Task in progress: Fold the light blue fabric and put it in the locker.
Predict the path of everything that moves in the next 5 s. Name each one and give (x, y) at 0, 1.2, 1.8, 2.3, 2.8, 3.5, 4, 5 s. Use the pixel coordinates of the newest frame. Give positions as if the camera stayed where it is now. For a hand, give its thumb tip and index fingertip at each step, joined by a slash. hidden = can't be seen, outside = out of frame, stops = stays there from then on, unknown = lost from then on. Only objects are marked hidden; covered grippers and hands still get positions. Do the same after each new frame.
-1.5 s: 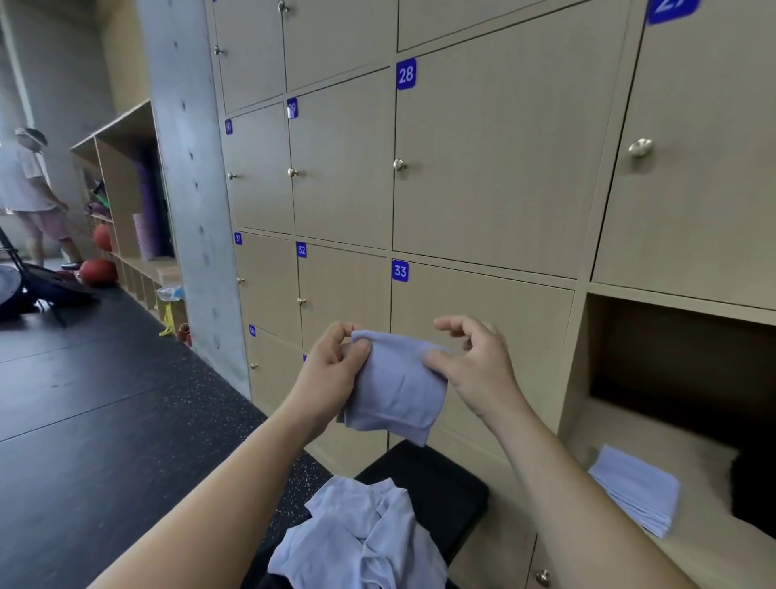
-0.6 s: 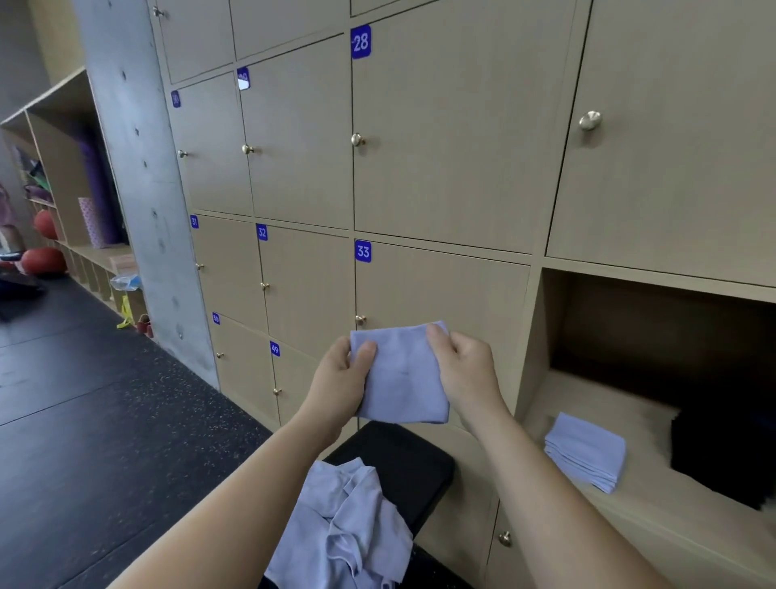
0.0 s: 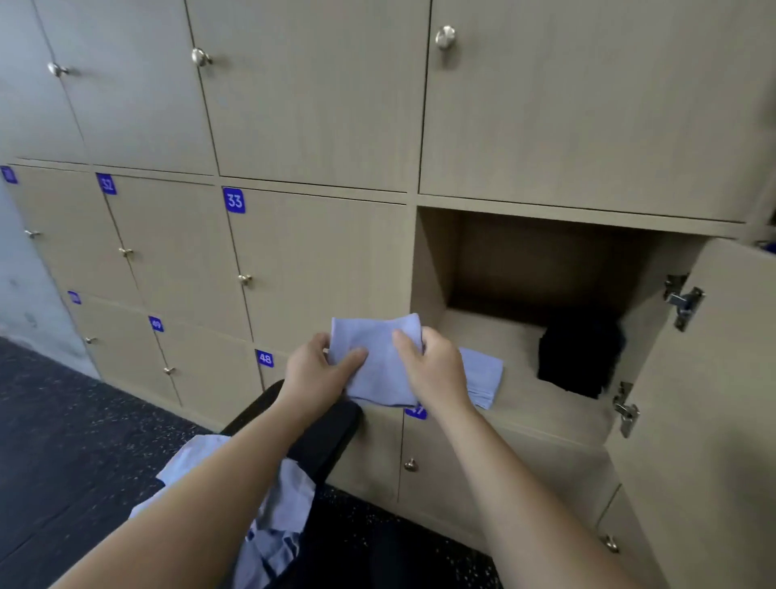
light blue fabric piece: (377, 358) (478, 353) (474, 364) stops
left hand: (362, 348)/(348, 352) (460, 350)/(453, 353) (456, 361)/(457, 356) (454, 359)/(447, 353) (462, 372)/(464, 353) (433, 373)/(424, 352) (278, 426)/(269, 399) (200, 488)/(206, 476)
right hand: (399, 331)/(418, 359) (498, 358)/(503, 369) (492, 371)/(495, 380) (492, 370)/(495, 375) (479, 377)/(489, 358) (471, 366)/(476, 360) (347, 405)/(360, 391) (266, 472)/(273, 473)

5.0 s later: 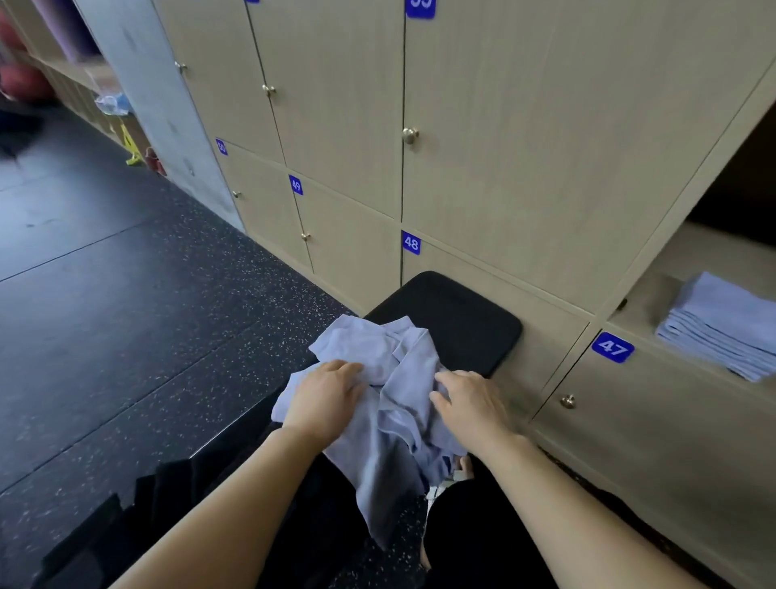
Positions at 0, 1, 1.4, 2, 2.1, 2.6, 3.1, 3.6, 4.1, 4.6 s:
light blue fabric piece: (360, 349) (411, 335) (451, 277) (513, 202) (529, 198) (586, 211) (581, 248) (651, 280) (740, 405) outside
left hand: (359, 381)/(362, 367) (409, 286)/(386, 298) (398, 243)/(397, 200) (478, 103)/(476, 120) (509, 84)/(485, 98) (581, 236)/(524, 224) (553, 222)/(540, 219) (577, 206)/(555, 265) (673, 326)/(645, 366) (744, 335)/(746, 352)
right hand: (432, 385)/(438, 387) (456, 321)/(453, 358) (534, 198)/(518, 249) (636, 93)/(677, 111) (657, 80)/(716, 59) (663, 121)/(667, 150) (704, 123)/(762, 212) (775, 187)/outside outside outside

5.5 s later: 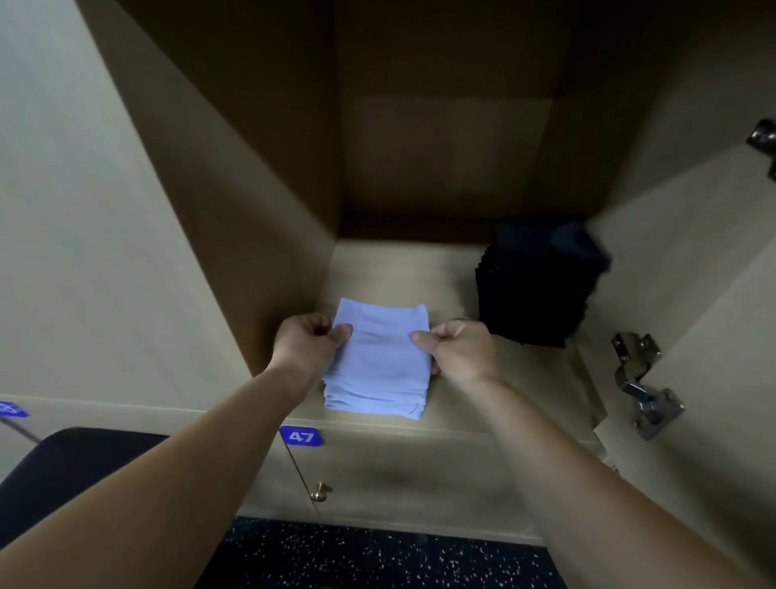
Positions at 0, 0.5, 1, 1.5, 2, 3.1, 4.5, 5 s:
left hand: (350, 324)/(346, 335) (351, 320)/(344, 302) (366, 354)/(357, 315) (309, 393)/(302, 344) outside outside unknown
right hand: (413, 335)/(422, 348) (410, 331)/(420, 311) (391, 359)/(406, 320) (396, 357)/(400, 350) outside/(137, 508) outside unknown

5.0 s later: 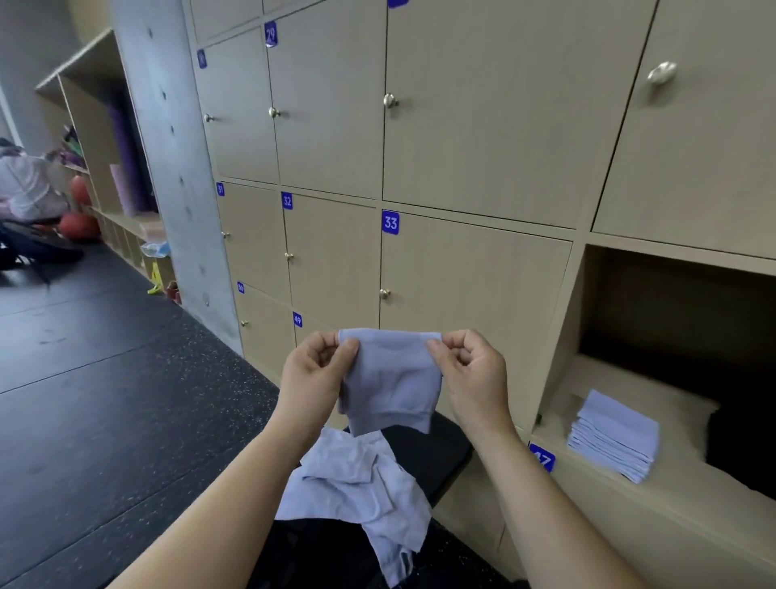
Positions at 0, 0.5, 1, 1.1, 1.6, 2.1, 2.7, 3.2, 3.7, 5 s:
light blue fabric piece: (389, 379) (404, 373) (427, 400) (434, 388) (454, 374) (533, 403) (612, 453) (622, 415) (615, 425) (620, 420)
left hand: (351, 341)/(354, 351) (365, 325)/(381, 339) (437, 340)/(404, 365) (430, 330)/(411, 360) (419, 331)/(418, 352) (524, 385)/(513, 399) (590, 436)/(589, 444) (598, 399)/(597, 406) (592, 408)/(588, 402) (561, 420)/(556, 395)
right hand: (431, 340)/(438, 352) (413, 357)/(413, 363) (436, 401)/(435, 382) (451, 402)/(450, 380) (500, 365)/(485, 385) (583, 398)/(606, 435) (657, 472)/(664, 479) (661, 423)/(662, 425) (649, 435)/(651, 432) (616, 429)/(619, 421)

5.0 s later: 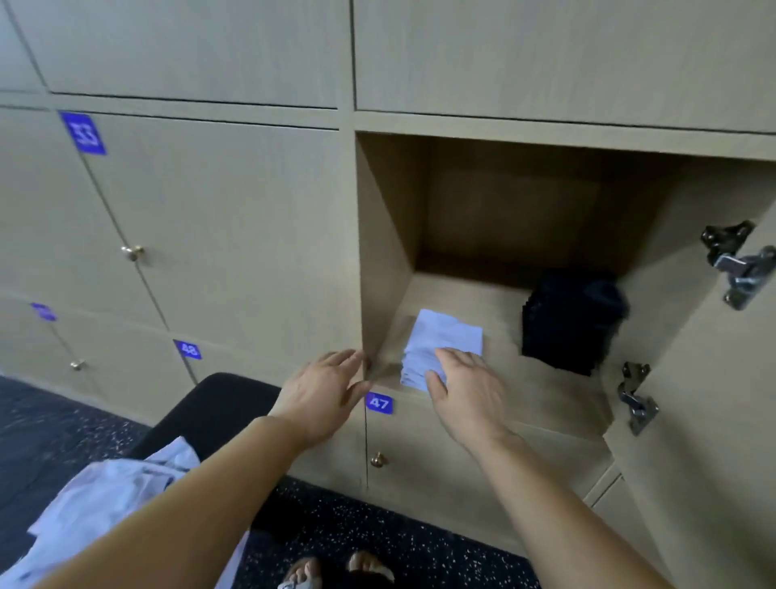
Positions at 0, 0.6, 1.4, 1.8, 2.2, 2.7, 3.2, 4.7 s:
light blue fabric piece: (121, 501) (121, 501) (121, 501) (121, 501) (117, 498) (91, 441) (102, 422) (160, 329)
left hand: (370, 376)/(366, 343) outside/(13, 538) (15, 578)/(12, 574) (38, 572)/(29, 553) (2, 528)/(20, 512) outside outside outside/(58, 379)
right hand: (430, 365)/(435, 352) (172, 516)/(196, 450) (120, 528)/(141, 504) (151, 528)/(151, 542) (151, 494)/(151, 504) (119, 414)/(143, 374) (101, 355)/(88, 377) (105, 252)/(144, 292)

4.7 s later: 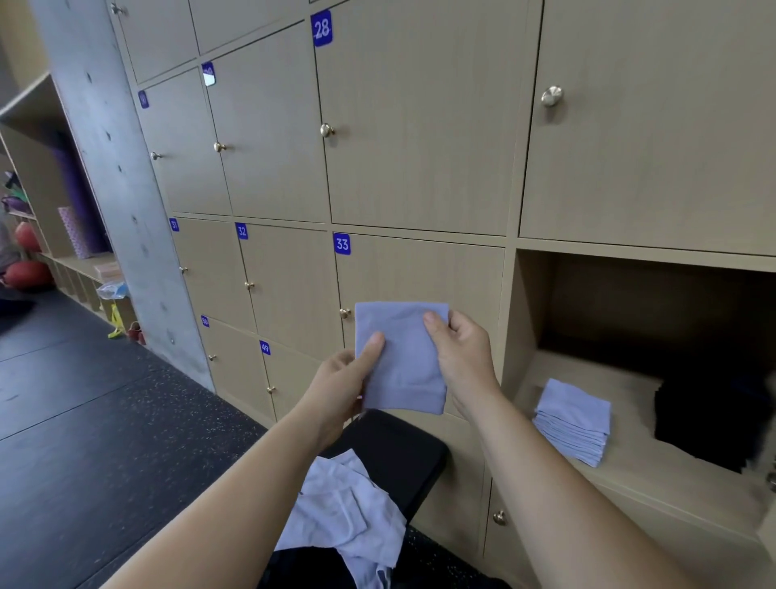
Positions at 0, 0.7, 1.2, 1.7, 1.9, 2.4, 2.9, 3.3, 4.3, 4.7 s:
light blue fabric piece: (401, 356) (418, 393) (456, 395) (486, 384) (502, 403) (570, 454) (579, 420) (582, 390) (574, 402) (574, 402)
left hand: (384, 334)/(386, 367) (404, 347)/(388, 359) (423, 384)/(410, 389) (451, 360)/(469, 376) (464, 381)/(478, 396) (543, 448)/(541, 456) (550, 419)/(560, 413) (557, 388)/(560, 384) (565, 398)/(567, 378) (558, 409)/(558, 386)
right hand: (424, 311)/(424, 331) (437, 339)/(450, 363) (472, 390)/(481, 395) (515, 393)/(504, 401) (533, 398)/(535, 420) (600, 452)/(633, 471) (606, 422)/(627, 437) (609, 398)/(607, 402) (579, 405)/(589, 387) (591, 411)/(600, 398)

